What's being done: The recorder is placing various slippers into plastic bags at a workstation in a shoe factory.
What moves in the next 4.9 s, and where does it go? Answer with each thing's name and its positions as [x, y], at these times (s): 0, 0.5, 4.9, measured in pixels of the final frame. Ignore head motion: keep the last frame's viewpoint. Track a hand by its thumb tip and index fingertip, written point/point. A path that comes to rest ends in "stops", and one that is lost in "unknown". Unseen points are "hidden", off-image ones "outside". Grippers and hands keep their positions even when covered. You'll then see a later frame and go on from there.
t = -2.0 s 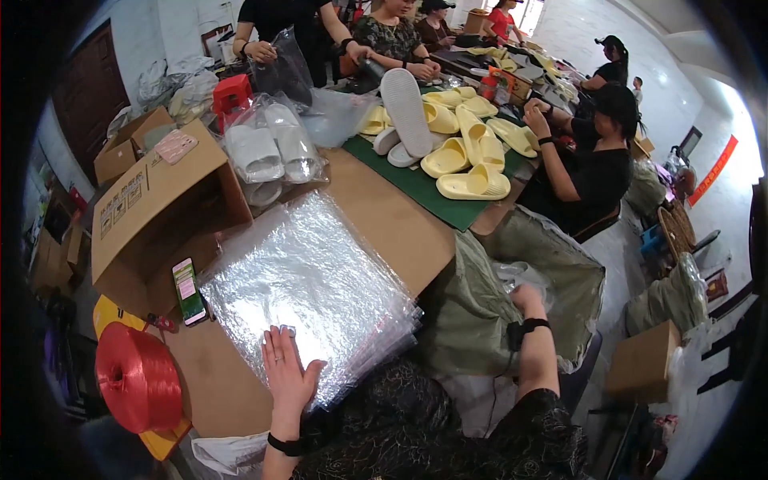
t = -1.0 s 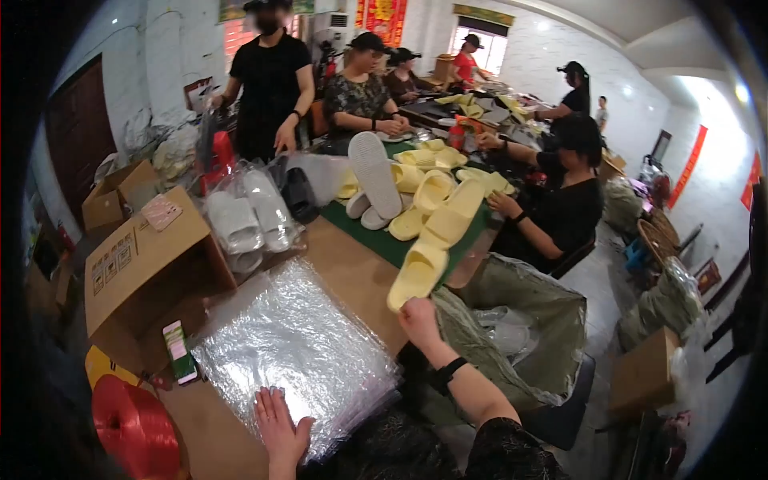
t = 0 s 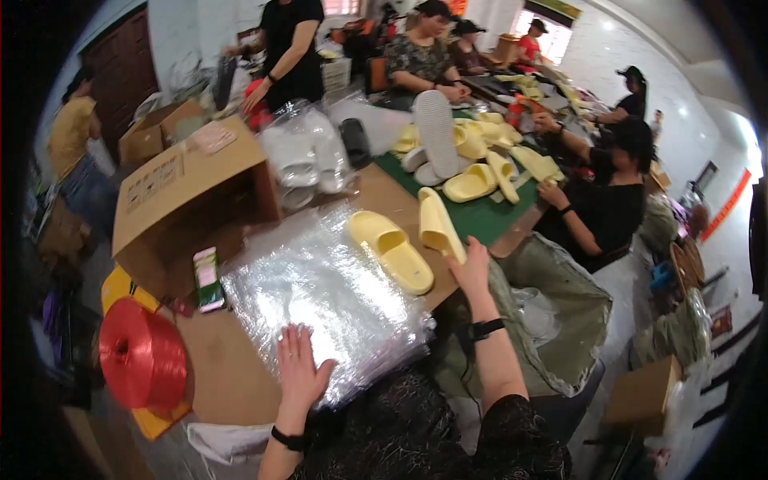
yellow slipper: [390, 250] [390, 250] [364, 261]
yellow slipper: [439, 226] [426, 226] [380, 239]
left hand: [333, 363]/[303, 330] [333, 363]/[300, 332] [350, 377]/[334, 346]
right hand: [451, 255]/[468, 237] [448, 236]/[456, 225] [374, 250]/[383, 248]

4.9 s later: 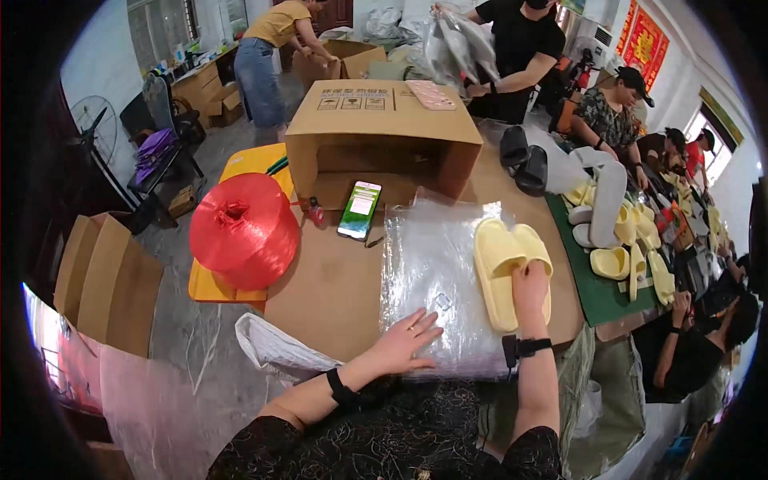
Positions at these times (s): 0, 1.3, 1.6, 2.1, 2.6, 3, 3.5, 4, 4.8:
yellow slipper: [498, 274] [530, 371] [526, 375] [520, 371] [517, 371] [524, 369] [481, 375] [470, 383] [465, 281]
yellow slipper: [534, 264] [572, 346] [566, 351] [562, 348] [559, 346] [564, 348] [530, 362] [517, 356] [508, 291]
clear plastic bag: [444, 288] [444, 288] [444, 288] [444, 288] [456, 282] [464, 282] [471, 283] [490, 289] [498, 290]
left hand: [433, 362]/[439, 328] [451, 349]/[465, 315] [460, 349]/[469, 323] [461, 352]/[471, 331] [462, 331]/[468, 320] [460, 310]/[459, 311] [459, 306]/[464, 309] [476, 347]/[489, 335] [442, 340]/[454, 318]
right hand: [517, 269]/[525, 272] [546, 376]/[559, 362] [541, 379]/[555, 365] [536, 377]/[551, 362] [532, 376]/[548, 360] [539, 374]/[552, 360] [501, 388]/[510, 376] [495, 371]/[501, 357] [464, 378]/[469, 355]

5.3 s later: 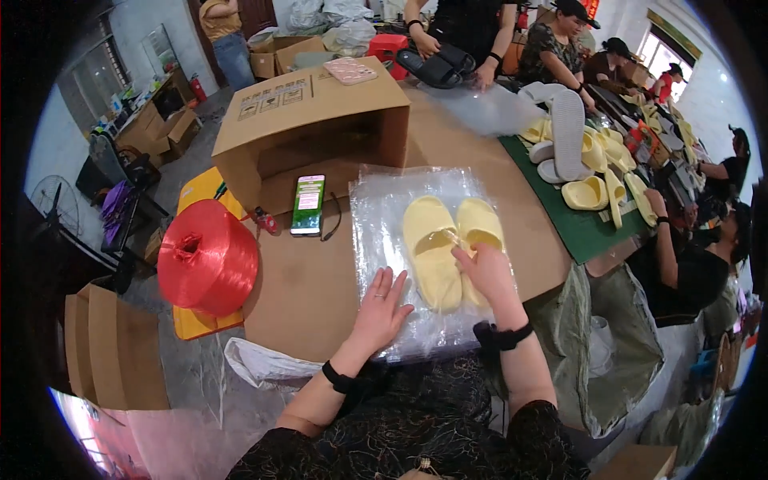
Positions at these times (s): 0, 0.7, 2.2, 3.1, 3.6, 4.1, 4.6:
yellow slipper: [432, 252] [502, 278] hidden hidden hidden hidden hidden
yellow slipper: [482, 244] [540, 271] hidden hidden hidden hidden hidden
yellow slipper: hidden hidden [616, 174] [511, 220] [487, 220] [521, 219] [494, 263]
yellow slipper: hidden hidden [632, 146] [441, 218] [441, 218] [487, 225] [454, 280]
clear plastic bag: [442, 262] [513, 278] hidden hidden hidden hidden hidden
right hand: [456, 252]/[471, 256] [522, 281]/[528, 279] [603, 190]/[604, 190] [514, 246]/[509, 250] [455, 232]/[483, 219] [505, 225]/[513, 233] [473, 272]/[486, 277]

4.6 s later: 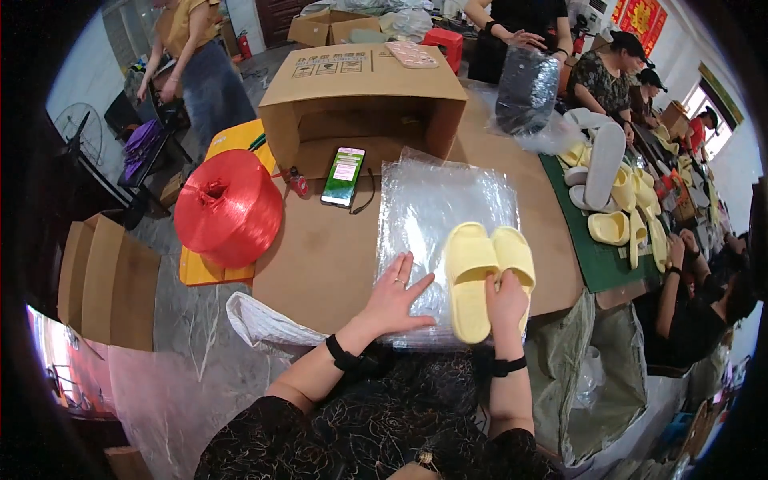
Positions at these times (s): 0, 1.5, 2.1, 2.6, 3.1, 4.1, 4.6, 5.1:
yellow slipper: [514, 271] [500, 314] [494, 267] [498, 256] [567, 295] hidden hidden hidden
yellow slipper: [470, 280] [453, 342] [451, 257] [450, 257] [536, 289] hidden hidden hidden
yellow slipper: [608, 228] [608, 228] [608, 228] [608, 228] [608, 228] [608, 228] [588, 245] [551, 273]
yellow slipper: hidden hidden hidden hidden hidden [624, 189] [614, 203] [583, 238]
clear plastic bag: [446, 252] [457, 257] [462, 262] [465, 265] [544, 290] hidden hidden hidden
left hand: [432, 321]/[433, 276] [464, 323]/[477, 303] [444, 348]/[461, 304] [424, 306]/[416, 262] [414, 306]/[404, 263] [420, 313]/[407, 269] [419, 315]/[409, 269] [423, 309]/[412, 263]
right hand: [489, 276]/[501, 284] [470, 330]/[484, 334] [457, 376]/[454, 349] [464, 262]/[484, 266] [550, 301]/[554, 304] [578, 239]/[597, 230] [551, 275]/[561, 283] [533, 309]/[561, 307]

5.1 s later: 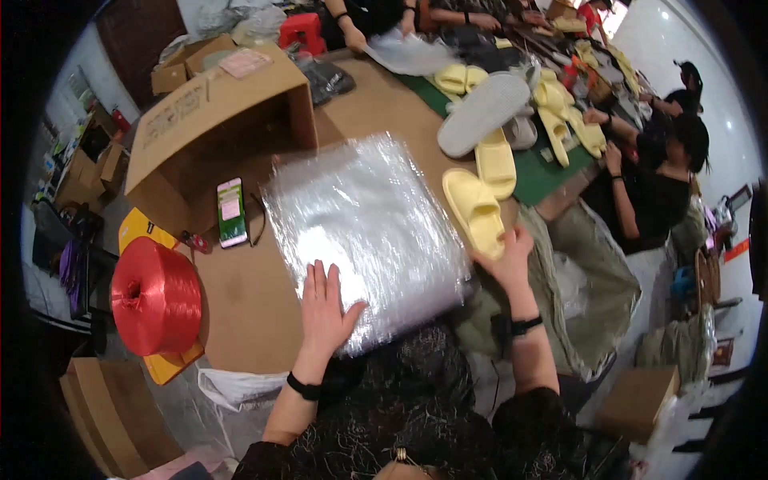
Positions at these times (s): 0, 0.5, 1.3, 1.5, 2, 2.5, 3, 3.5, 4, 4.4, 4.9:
yellow slipper: [474, 212] [525, 139] [426, 212] [441, 201] [428, 185] [373, 239] [409, 204] [375, 227] [389, 214] [488, 227] [529, 265]
yellow slipper: [494, 162] [493, 94] [416, 250] [416, 250] [372, 229] [349, 260] [339, 266] [345, 261] [359, 242] [464, 242] [504, 296]
left hand: [363, 304]/[331, 266] [363, 301]/[330, 266] [367, 300]/[334, 265] [368, 301]/[333, 265] [368, 301]/[335, 265] [349, 295]/[320, 262] [318, 284]/[296, 261] [363, 306]/[322, 266] [360, 319]/[341, 286] [365, 308]/[357, 284] [397, 309]/[391, 272]
right hand: [476, 252]/[503, 238] [530, 189]/[552, 174] [463, 244]/[474, 212] [470, 238]/[483, 209] [496, 222]/[460, 202] [434, 278]/[411, 257] [438, 255]/[453, 228] [371, 272]/[393, 231] [374, 234]/[391, 222] [486, 240]/[490, 250] [521, 297]/[521, 286]

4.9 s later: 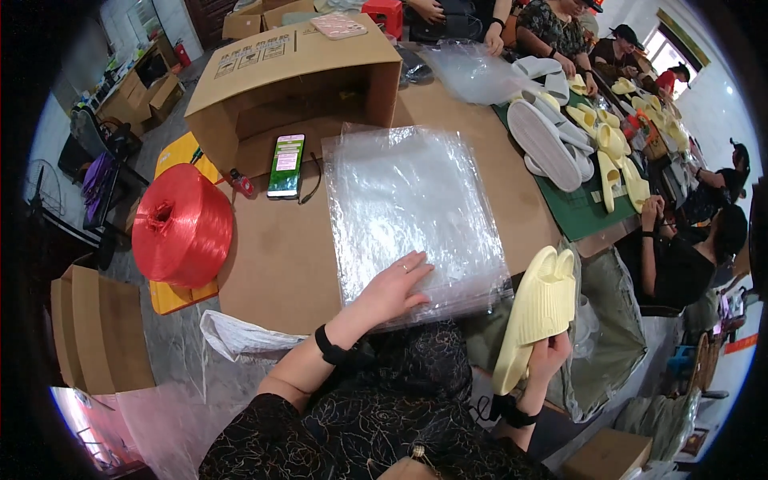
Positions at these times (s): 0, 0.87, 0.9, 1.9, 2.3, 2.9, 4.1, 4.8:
yellow slipper: [564, 292] [486, 301] [488, 300] [474, 251] [452, 220] [452, 216] hidden hidden
yellow slipper: [530, 317] [443, 340] [446, 338] [427, 267] [403, 229] [403, 226] hidden hidden
clear plastic bag: [414, 224] [415, 227] [414, 227] [425, 240] [419, 238] [421, 236] [579, 318] hidden
left hand: [427, 302]/[431, 265] [408, 258]/[411, 253] [408, 258]/[411, 253] [447, 322]/[461, 310] [430, 330]/[442, 304] [386, 280]/[370, 238] [385, 281]/[367, 242] [389, 285]/[369, 247]
right hand: [545, 322]/[547, 312] [472, 344]/[480, 336] [473, 343]/[482, 338] [452, 281]/[458, 280] [434, 276]/[441, 247] [434, 231]/[453, 228] [586, 301]/[592, 301] [550, 161]/[559, 159]

